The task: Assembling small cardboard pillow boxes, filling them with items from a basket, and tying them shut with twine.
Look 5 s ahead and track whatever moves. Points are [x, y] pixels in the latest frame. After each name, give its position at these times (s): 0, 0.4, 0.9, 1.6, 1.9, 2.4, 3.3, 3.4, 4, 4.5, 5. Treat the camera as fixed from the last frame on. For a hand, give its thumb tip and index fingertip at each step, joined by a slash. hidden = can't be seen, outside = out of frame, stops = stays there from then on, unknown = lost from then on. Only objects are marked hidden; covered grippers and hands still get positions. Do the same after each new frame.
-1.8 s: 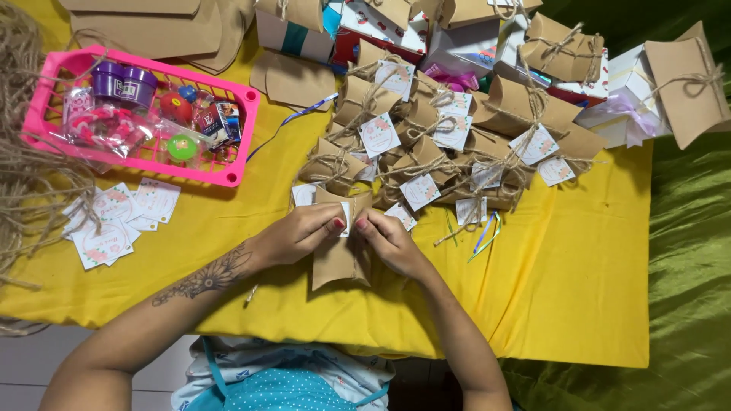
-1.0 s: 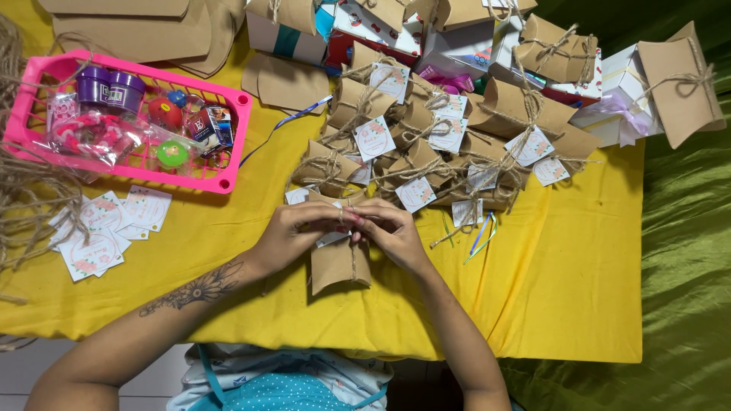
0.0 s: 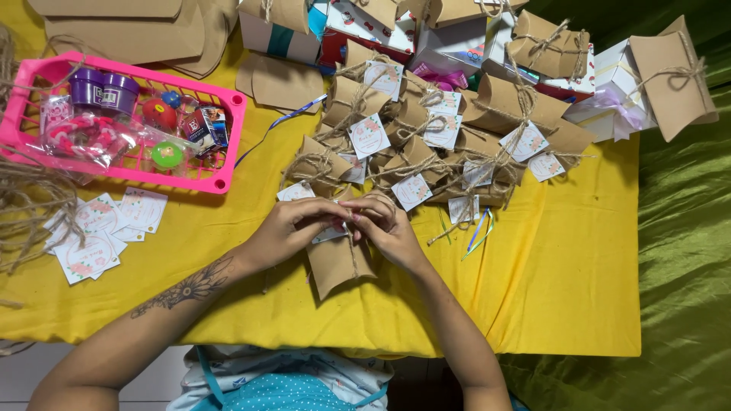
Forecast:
white floral gift tag: [329, 232] [321, 234] [320, 234] [315, 240] [321, 238] [318, 240] [323, 242] [327, 243] [331, 242] [328, 241] [322, 241]
piece of jute twine: [349, 232] [341, 241] [340, 243] [337, 238] [342, 232] [342, 232] [345, 230] [348, 232] [345, 225] [345, 224] [343, 242]
left hand: [335, 222]/[351, 217] [330, 211]/[340, 207] [332, 211]/[342, 208] [335, 212]/[342, 208] [340, 217]/[347, 216] [340, 221]/[344, 211] [338, 225]/[338, 215] [339, 231]/[338, 225] [332, 231]/[328, 228] [329, 229]/[325, 225] [337, 218]/[329, 215]
right hand: [357, 216]/[347, 201] [407, 188]/[384, 224] [361, 233]/[365, 230] [386, 206]/[378, 224] [369, 203]/[358, 216] [361, 216]/[348, 200] [353, 218]/[354, 214] [360, 212]/[361, 211] [348, 222]/[350, 213] [354, 223]/[356, 212] [350, 243]/[351, 238]

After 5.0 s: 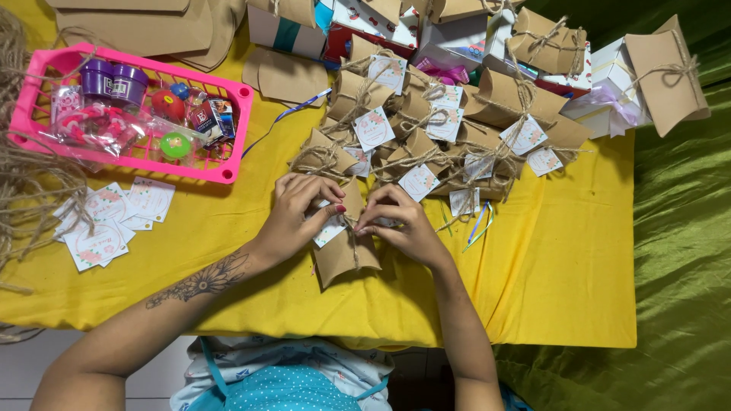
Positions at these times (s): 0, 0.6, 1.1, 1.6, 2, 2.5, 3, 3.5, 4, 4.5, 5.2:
small kraft pillow box: [344, 239] [343, 233] [340, 239] [348, 195] [387, 189] [577, 166] [559, 163] [553, 164] stops
white floral gift tag: [329, 229] [331, 237] [324, 246] [343, 219] [389, 216] [570, 190] [537, 167] stops
piece of jute twine: [349, 229] [348, 224] [345, 238] [351, 202] [392, 204] [579, 177] [565, 163] [559, 165] stops
left hand: [343, 206]/[336, 204] [327, 185]/[318, 183] [346, 213]/[338, 186] [326, 189]/[306, 147] [350, 238]/[324, 169] [350, 215]/[354, 193] [350, 220]/[353, 201] [348, 222]/[357, 207] [346, 224]/[347, 215] [343, 225]/[344, 220] [332, 234]/[319, 232]
right hand: [357, 230]/[357, 226] [378, 263]/[378, 257] [365, 275]/[354, 211] [406, 207]/[403, 175] [421, 196]/[429, 175] [603, 194]/[592, 194] [541, 175]/[582, 185] [567, 202]/[603, 202] [309, 133]/[303, 116] [281, 103]/[278, 70] [155, 25]/outside

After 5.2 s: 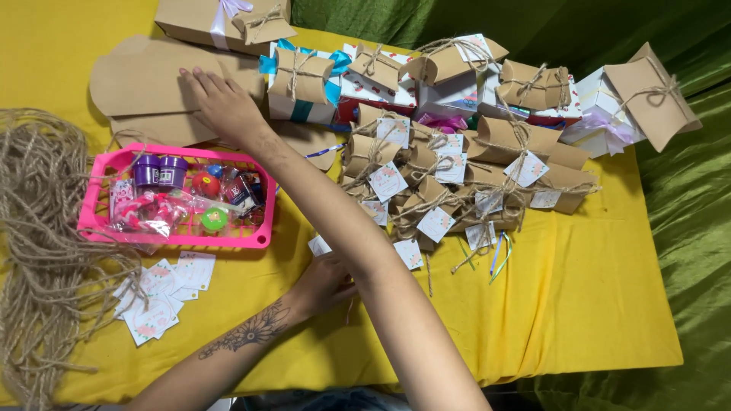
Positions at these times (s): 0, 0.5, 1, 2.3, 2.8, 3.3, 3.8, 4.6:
large kraft pillow box: [160, 78] [163, 81] [165, 64] [340, 246] [319, 251] [333, 266] [320, 252] [347, 287]
left hand: [363, 281]/[351, 280] [367, 272]/[366, 270] [370, 272]/[368, 263] [377, 298]/[371, 262] [375, 294]/[367, 246] [366, 281]/[354, 251] [368, 258]/[355, 242] [358, 288]/[364, 263]
right hand: [192, 115]/[183, 70] [196, 125]/[171, 80] [220, 87]/[210, 67] [372, 308]/[385, 233] [376, 272]/[387, 240] [382, 264]/[396, 254] [377, 268]/[383, 234] [389, 266]/[407, 261]

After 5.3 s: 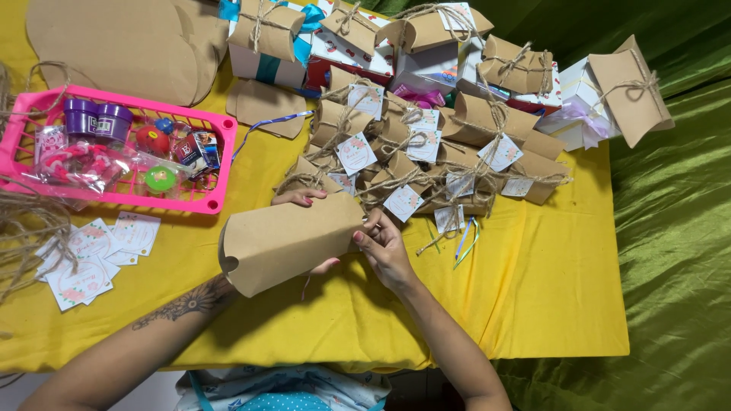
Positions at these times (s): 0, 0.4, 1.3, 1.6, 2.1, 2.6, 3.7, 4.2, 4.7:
large kraft pillow box: [291, 241] [290, 241] [317, 248] [323, 261] [306, 246] [333, 256] [336, 252] [355, 230] [344, 265]
left hand: [347, 256]/[307, 207] [344, 257]/[311, 196] [334, 258]/[329, 189] [335, 266]/[327, 205] [337, 278]/[327, 215] [341, 285]/[335, 209] [335, 272]/[332, 208] [329, 242]/[325, 204] [329, 269]/[344, 215]
right hand: [356, 231]/[368, 230] [354, 229]/[361, 224] [337, 235]/[342, 215] [337, 238]/[337, 213] [334, 240]/[330, 219] [346, 252]/[331, 237] [321, 275]/[341, 212] [360, 232]/[369, 210] [335, 246]/[359, 205]

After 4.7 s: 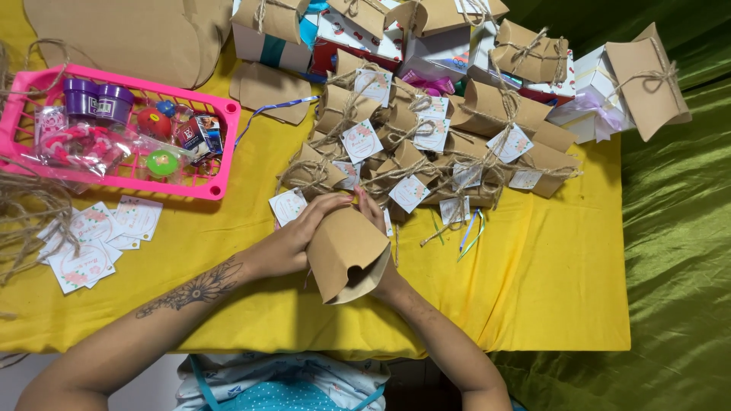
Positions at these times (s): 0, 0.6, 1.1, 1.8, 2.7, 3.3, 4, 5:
large kraft pillow box: [347, 252] [347, 255] [345, 254] [342, 241] [306, 170] [309, 170] [341, 187] [342, 197]
green toy in clear bag: [161, 162] [161, 162] [161, 162] [161, 162] [143, 177] [120, 195] [459, 147] [399, 161]
left hand: [332, 255]/[348, 201] [328, 276]/[349, 200] [333, 276]/[349, 208] [335, 272]/[345, 198] [291, 217]/[343, 192] [323, 224]/[343, 177] [354, 228]/[327, 157] [350, 238]/[328, 160]
right hand: [337, 233]/[364, 191] [322, 271]/[352, 203] [316, 266]/[346, 201] [316, 265]/[352, 208] [155, 173]/[142, 159] [130, 215]/[128, 170] [458, 164]/[453, 113] [409, 178]/[386, 138]

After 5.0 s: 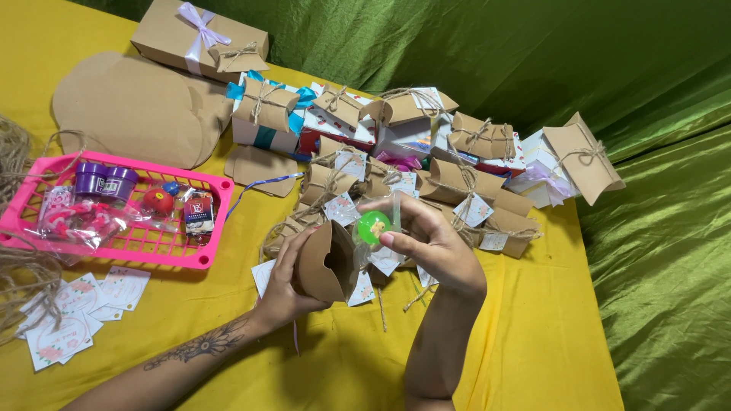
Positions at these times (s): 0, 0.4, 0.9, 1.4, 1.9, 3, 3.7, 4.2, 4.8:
green toy in clear bag: [373, 227] [378, 236] [367, 244] [373, 242] [365, 242] [366, 253] [369, 259] [365, 248] [371, 250]
right hand: [383, 241]/[363, 209] [385, 243]/[373, 222] [367, 258]/[359, 232] [364, 258]/[356, 193] [363, 266]/[350, 230] [375, 261]/[349, 236] [392, 251]/[344, 246] [374, 271]/[354, 240] [379, 263]/[359, 236]

